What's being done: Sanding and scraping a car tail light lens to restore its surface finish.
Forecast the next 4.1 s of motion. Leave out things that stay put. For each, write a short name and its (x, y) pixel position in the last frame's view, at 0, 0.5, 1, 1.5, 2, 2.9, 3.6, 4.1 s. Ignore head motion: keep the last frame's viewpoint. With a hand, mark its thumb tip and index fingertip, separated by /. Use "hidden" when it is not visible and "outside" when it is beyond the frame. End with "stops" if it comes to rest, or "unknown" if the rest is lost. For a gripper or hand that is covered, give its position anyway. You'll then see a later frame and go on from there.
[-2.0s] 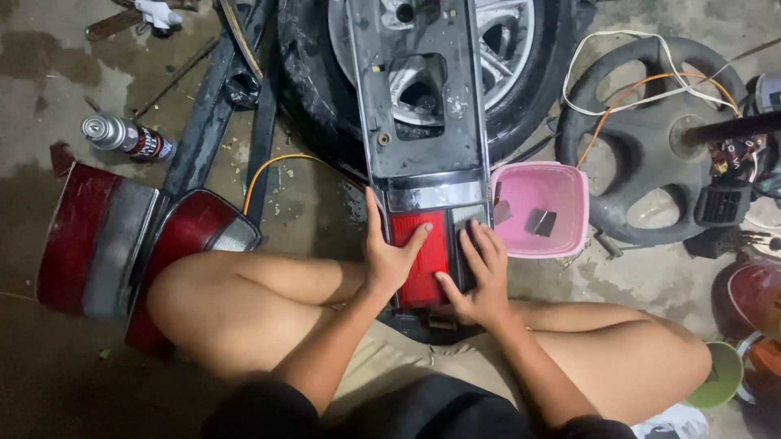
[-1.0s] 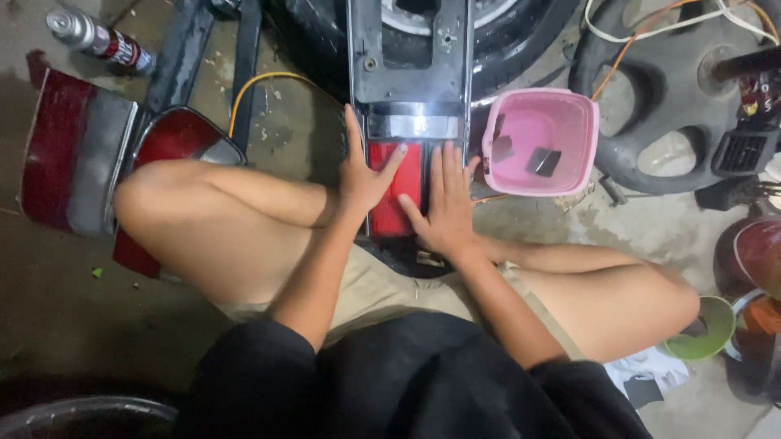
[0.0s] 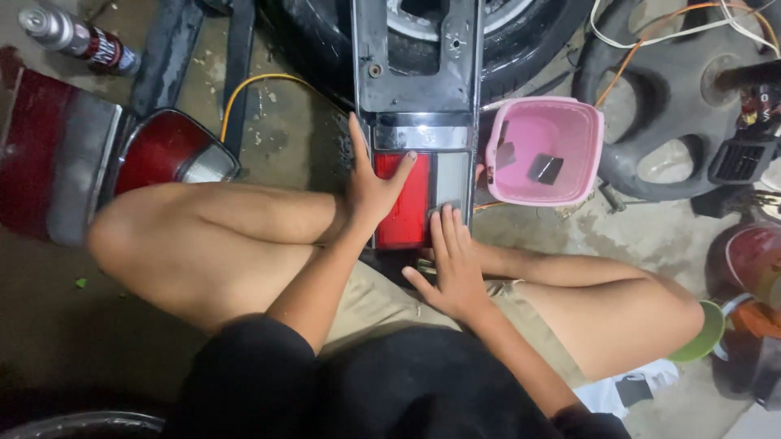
left hand: (412, 154)/(352, 117) (423, 164)/(353, 117) (418, 173)/(356, 131) (427, 166)/(363, 125) stops
right hand: (403, 271)/(433, 213) (402, 256)/(434, 203) (400, 237)/(430, 187) (409, 226)/(441, 176) (414, 247)/(446, 196) (415, 252)/(445, 199) (418, 239)/(450, 186) (420, 223)/(453, 171)

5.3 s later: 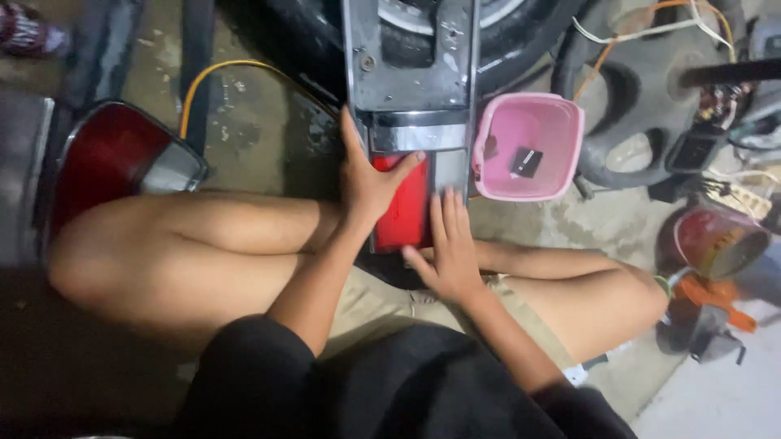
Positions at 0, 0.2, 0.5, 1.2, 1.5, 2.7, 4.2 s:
left hand: (424, 150)/(346, 103) (423, 149)/(345, 102) (423, 148)/(346, 101) (402, 132)/(383, 157) (400, 134)/(382, 154) (408, 128)/(386, 150) (401, 127)/(385, 144)
right hand: (401, 251)/(433, 197) (399, 234)/(433, 177) (402, 230)/(437, 174) (407, 245)/(444, 192) (400, 218)/(441, 163) (404, 224)/(441, 171) (408, 245)/(443, 190)

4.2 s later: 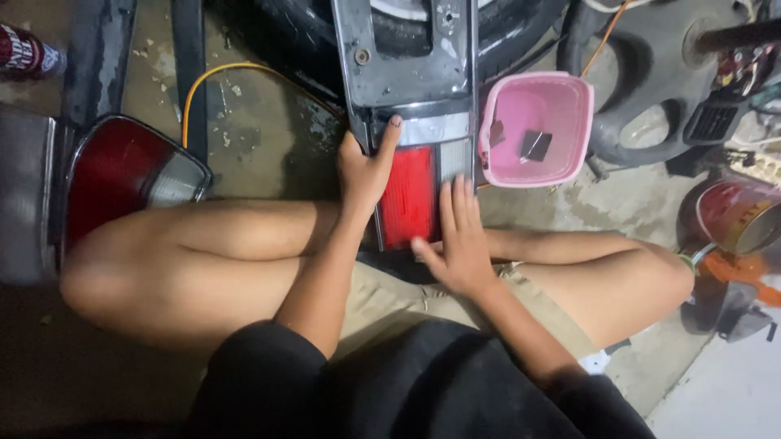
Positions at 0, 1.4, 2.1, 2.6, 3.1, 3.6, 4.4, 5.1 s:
left hand: (398, 121)/(383, 139) (392, 107)/(364, 121) (405, 120)/(385, 136) (406, 114)/(389, 129) (410, 126)/(396, 133) (410, 125)/(395, 126) (414, 126)/(394, 134) (415, 122)/(394, 132)
right hand: (410, 242)/(444, 185) (406, 233)/(444, 173) (401, 242)/(435, 182) (406, 231)/(437, 173) (416, 194)/(455, 135) (404, 210)/(441, 153) (417, 218)/(452, 162) (414, 267)/(450, 207)

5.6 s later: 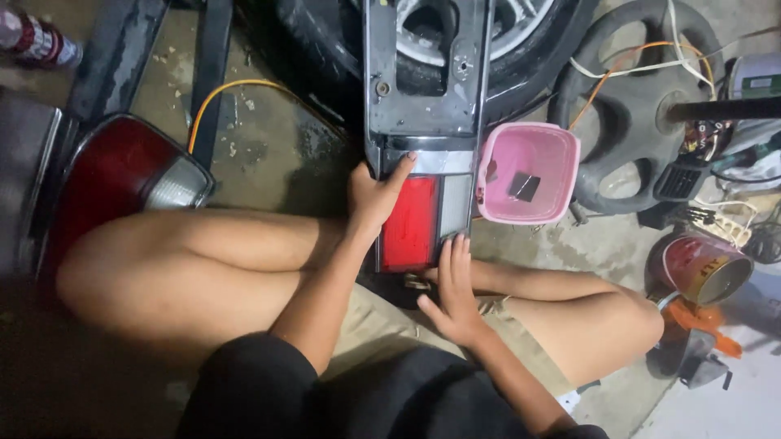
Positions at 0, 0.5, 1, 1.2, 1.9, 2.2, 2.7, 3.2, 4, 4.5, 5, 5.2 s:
long gray tail light panel with red and clear lens: (423, 139) (422, 141) (421, 143) (422, 142) (425, 147) (423, 150) (422, 152) (421, 152) (424, 154) (419, 150) stops
gray-green sandpaper piece: (453, 241) (453, 227) (454, 213) (451, 251) (450, 251) (449, 251) (449, 247) (449, 248) hidden hidden hidden hidden
left hand: (419, 158)/(398, 166) (418, 157)/(399, 165) (417, 158)/(399, 165) (416, 163)/(398, 168) (418, 163)/(400, 167) (419, 164)/(398, 169) (418, 166)/(398, 171) (417, 163)/(400, 169) (415, 157)/(399, 165) (410, 159)/(392, 170) (401, 162)/(394, 166) (400, 160)/(395, 167)
right hand: (417, 298)/(447, 243) (412, 286)/(443, 231) (417, 263)/(452, 211) (414, 310)/(445, 255) (425, 247)/(455, 199) (415, 309)/(443, 253) (416, 301)/(443, 248) (416, 298)/(441, 247) (426, 227)/(451, 186) (424, 232)/(443, 190) (430, 230)/(447, 189) (426, 247)/(446, 208)

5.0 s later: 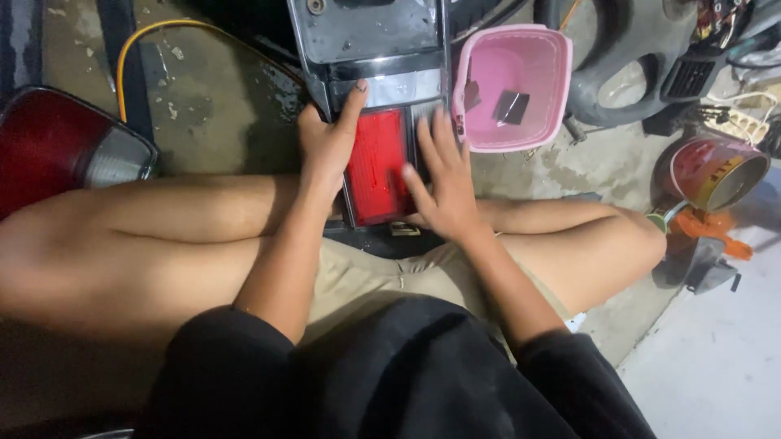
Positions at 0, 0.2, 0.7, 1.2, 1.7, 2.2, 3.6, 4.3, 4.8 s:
long gray tail light panel with red and clear lens: (382, 79) (380, 79) (400, 82) (410, 86) (411, 89) (409, 88) (402, 72) (396, 62) (395, 61)
gray-green sandpaper piece: hidden hidden (462, 191) (479, 205) (493, 212) (505, 214) (445, 142) (445, 154) (442, 158)
left hand: (360, 91)/(356, 97) (357, 89)/(357, 99) (363, 80)/(369, 89) (364, 77)/(370, 85) (364, 77)/(372, 83) (364, 76)/(373, 83) (367, 67)/(370, 77) (366, 69)/(369, 83) (374, 67)/(362, 78)
right hand: (406, 170)/(421, 119) (404, 191)/(422, 142) (457, 229)/(457, 193) (478, 226)/(478, 201) (502, 215)/(506, 199) (521, 215)/(522, 198) (414, 200)/(438, 139) (412, 215)/(436, 154) (411, 218)/(428, 158)

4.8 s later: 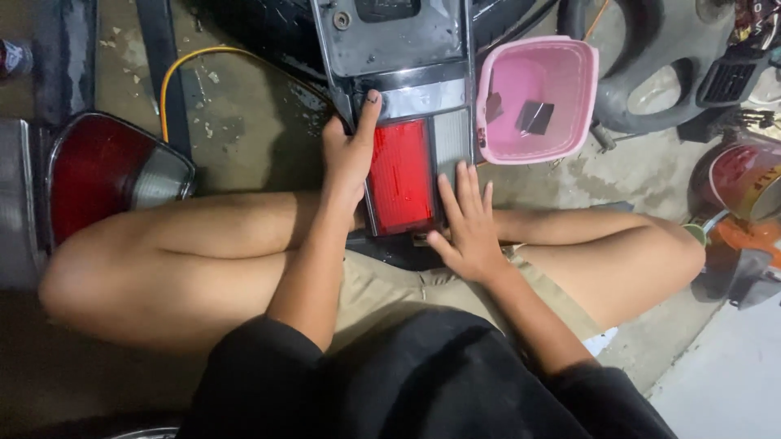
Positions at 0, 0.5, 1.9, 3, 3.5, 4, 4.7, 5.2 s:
gray-green sandpaper piece: (454, 177) (454, 148) (452, 128) (451, 168) (448, 142) (447, 127) (447, 176) (449, 170)
right hand: (424, 236)/(440, 177) (421, 207)/(440, 148) (417, 184)/(444, 127) (415, 218)/(438, 163) (410, 196)/(435, 138) (410, 183)/(438, 125) (415, 228)/(435, 173) (414, 221)/(435, 167)

